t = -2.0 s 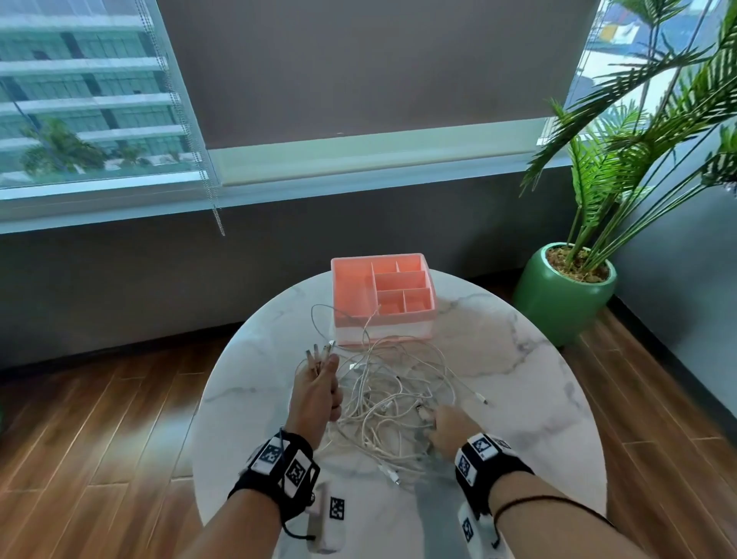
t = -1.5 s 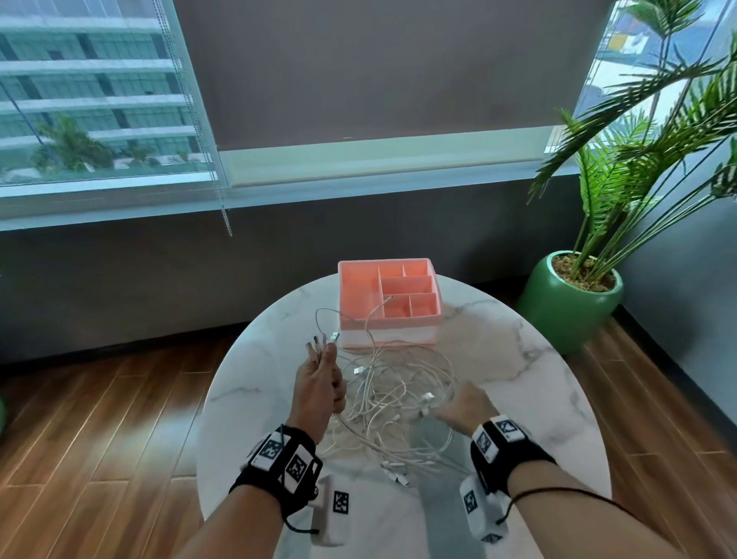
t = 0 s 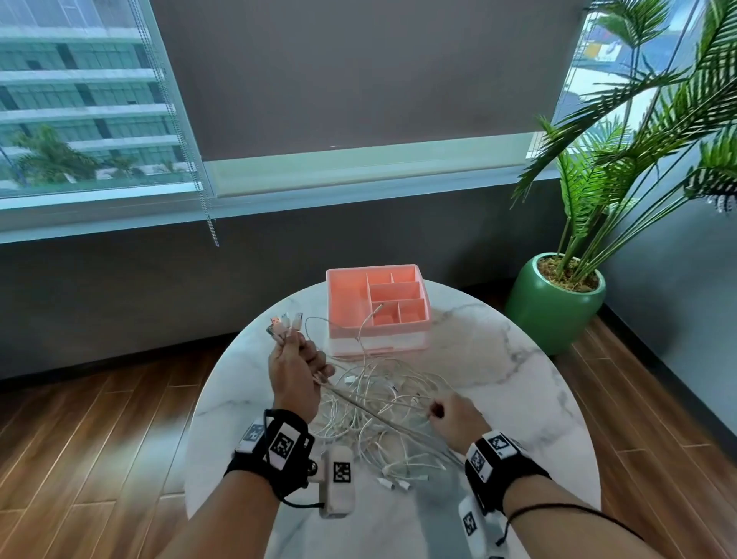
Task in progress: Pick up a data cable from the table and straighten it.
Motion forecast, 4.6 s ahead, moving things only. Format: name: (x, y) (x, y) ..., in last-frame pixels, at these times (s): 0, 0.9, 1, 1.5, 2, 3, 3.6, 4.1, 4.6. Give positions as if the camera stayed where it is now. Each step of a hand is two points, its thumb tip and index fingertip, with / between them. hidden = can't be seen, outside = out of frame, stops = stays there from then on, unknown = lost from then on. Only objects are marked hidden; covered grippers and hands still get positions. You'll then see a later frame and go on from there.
bunch of white data cables: (328, 386) (350, 342) (352, 344) (340, 372) (339, 371) (368, 354) (341, 389) (353, 391) (353, 386)
left hand: (297, 332)/(303, 344) (369, 342)/(366, 351) (370, 357)/(377, 352) (351, 337)/(358, 346) (355, 324)/(360, 335) (369, 363)/(367, 369) (361, 378)/(350, 375) (331, 306)/(334, 335) (314, 310)/(325, 339)
right hand: (431, 418)/(427, 421) (378, 345)/(384, 346) (389, 340)/(394, 340) (417, 397)/(404, 389) (413, 381)/(410, 375) (437, 288)/(428, 300) (551, 252)/(542, 255) (568, 388)/(582, 398) (368, 416)/(385, 435)

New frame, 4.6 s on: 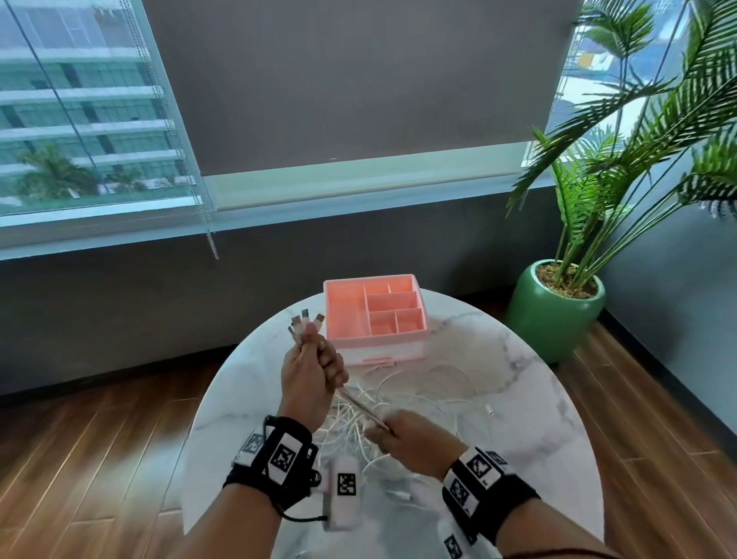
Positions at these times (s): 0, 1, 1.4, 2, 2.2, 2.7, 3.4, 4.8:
bunch of white data cables: (349, 398) (326, 429) (324, 435) (340, 418) (347, 416) (357, 372) (365, 397) (340, 401)
left hand: (309, 322)/(320, 351) (322, 378)/(323, 393) (321, 375)/(323, 393) (332, 351)/(335, 370) (339, 346)/(342, 365) (355, 337)/(358, 356) (366, 369)/(373, 379) (316, 324)/(323, 341)
right hand: (365, 428)/(382, 447) (438, 422)/(453, 442) (403, 443)/(411, 461) (452, 372)/(445, 373) (442, 352)/(439, 361) (366, 343)/(366, 328) (357, 336)/(344, 338) (426, 374)/(430, 384)

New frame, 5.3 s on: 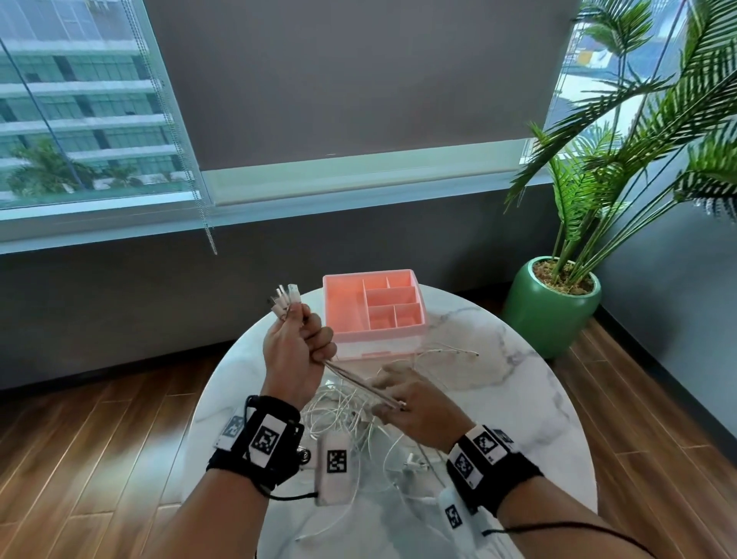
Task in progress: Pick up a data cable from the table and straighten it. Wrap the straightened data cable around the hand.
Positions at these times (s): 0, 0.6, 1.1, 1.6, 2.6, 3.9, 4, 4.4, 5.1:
bunch of white data cables: (343, 373) (379, 386) (364, 371) (346, 380) (314, 363) (363, 344) (359, 342) (318, 291) (314, 278)
left hand: (298, 302)/(307, 315) (293, 317)/(302, 335) (255, 293)/(264, 304) (263, 301)/(270, 307) (176, 280)/(181, 284) (380, 318)/(374, 344) (381, 322)/(371, 343) (304, 253)/(301, 269) (257, 250)/(251, 268)
right hand: (369, 409)/(381, 422) (476, 420)/(485, 419) (485, 430)/(498, 434) (438, 457)/(444, 382) (407, 417)/(425, 431) (371, 326)/(376, 345) (363, 336)/(363, 350) (396, 384)/(398, 391) (403, 275)/(400, 304)

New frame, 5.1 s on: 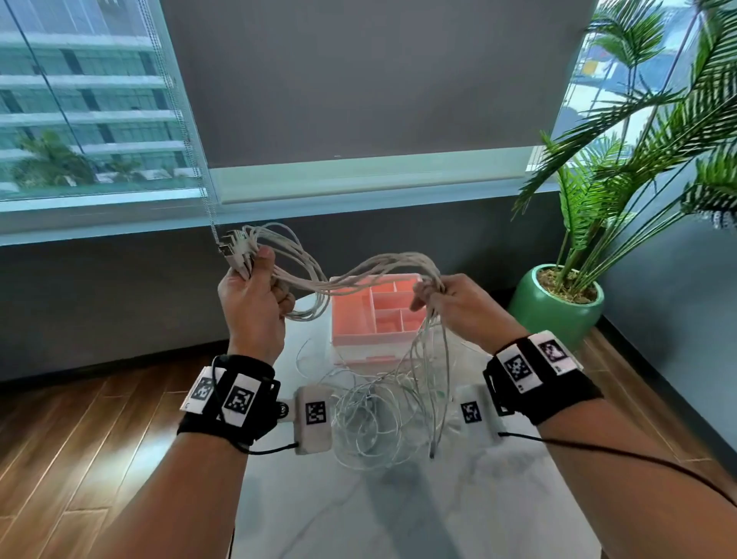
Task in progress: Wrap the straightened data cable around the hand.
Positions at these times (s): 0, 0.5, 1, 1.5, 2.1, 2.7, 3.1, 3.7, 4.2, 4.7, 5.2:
bunch of white data cables: (328, 280) (355, 300) (379, 317) (390, 328) (392, 319) (436, 278) (430, 299) (376, 337) (349, 335) (316, 286) (313, 317)
tangled pile of white cables: (374, 421) (374, 421) (374, 421) (374, 421) (374, 421) (374, 421) (374, 421) (374, 421) (374, 421) (374, 421) (435, 373)
left hand: (272, 250)/(266, 268) (311, 285)/(310, 301) (389, 358)/(378, 357) (395, 418)/(381, 420) (401, 400)/(415, 398) (375, 418)/(374, 403) (347, 432)/(339, 417) (390, 315)/(384, 332) (336, 304)/(341, 317) (289, 241)/(285, 258) (301, 279)/(303, 288)
right hand: (416, 280)/(412, 309) (436, 266)/(436, 293) (420, 323)/(418, 338) (419, 292)/(424, 316) (423, 285)/(430, 307) (504, 201)/(515, 226) (517, 231)/(533, 256) (378, 321)/(385, 345) (386, 400)/(388, 391) (419, 383)/(427, 391) (448, 268)/(442, 279)

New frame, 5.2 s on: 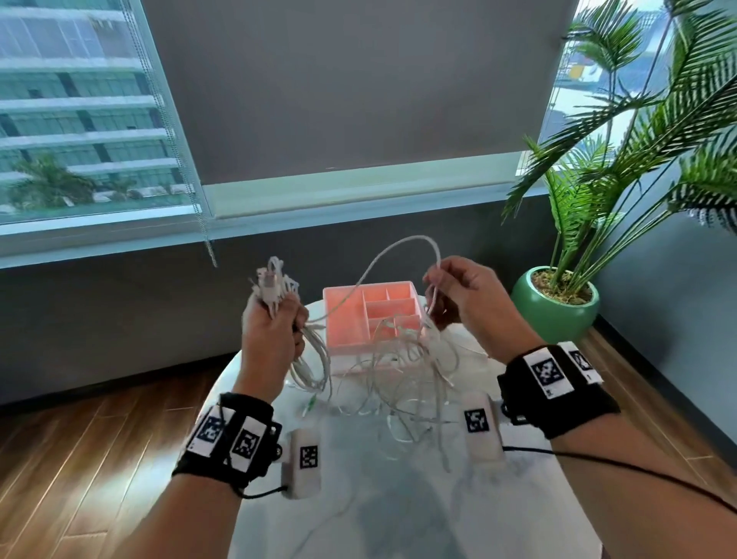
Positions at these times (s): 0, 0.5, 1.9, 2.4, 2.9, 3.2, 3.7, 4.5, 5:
bunch of white data cables: (302, 328) (370, 354) (353, 363) (321, 381) (288, 355) (282, 343) (269, 295) (362, 338) (357, 331)
tangled pile of white cables: (409, 380) (411, 427) (414, 425) (429, 438) (446, 451) (436, 452) (428, 463) stops
left hand: (289, 292)/(291, 301) (389, 352)/(383, 357) (360, 353)/(354, 360) (323, 353)/(322, 364) (280, 320)/(283, 332) (270, 305)/(280, 316) (238, 256)/(254, 270) (371, 328)/(366, 343) (360, 310)/(351, 330)
right hand: (432, 275)/(427, 287) (403, 293)/(393, 301) (439, 361)/(441, 352) (505, 314)/(494, 306) (482, 324)/(474, 327) (457, 340)/(473, 366) (396, 462)/(393, 466) (391, 239)/(389, 251) (357, 349)/(361, 346)

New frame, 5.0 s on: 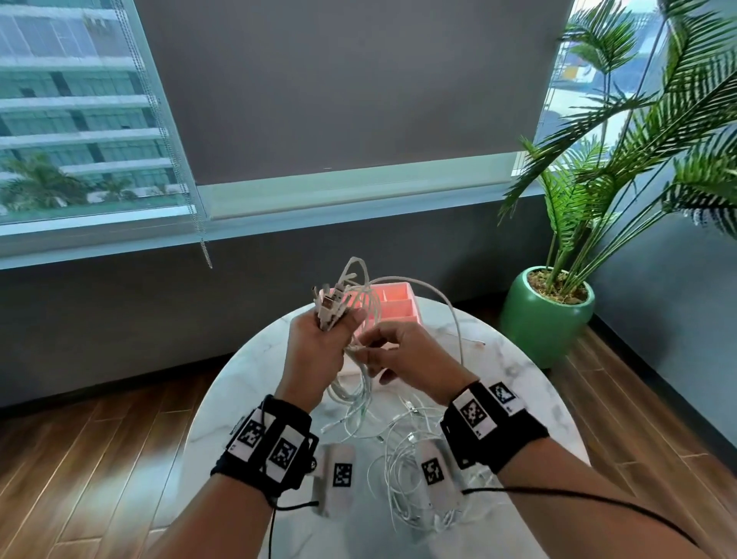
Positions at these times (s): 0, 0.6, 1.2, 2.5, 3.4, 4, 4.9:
bunch of white data cables: (355, 334) (407, 294) (512, 319) (360, 413) (418, 416) (414, 461) (348, 460)
left hand: (357, 313)/(349, 333) (397, 285)/(415, 298) (353, 281)/(373, 306) (312, 333)/(317, 364) (295, 347)/(299, 377) (320, 372)/(309, 394) (299, 372)/(289, 396)
right hand: (355, 352)/(358, 349) (436, 280)/(410, 302) (682, 204)/(702, 229) (379, 434)/(401, 449) (558, 426)/(583, 453) (550, 495)/(575, 488) (410, 380)/(414, 361)

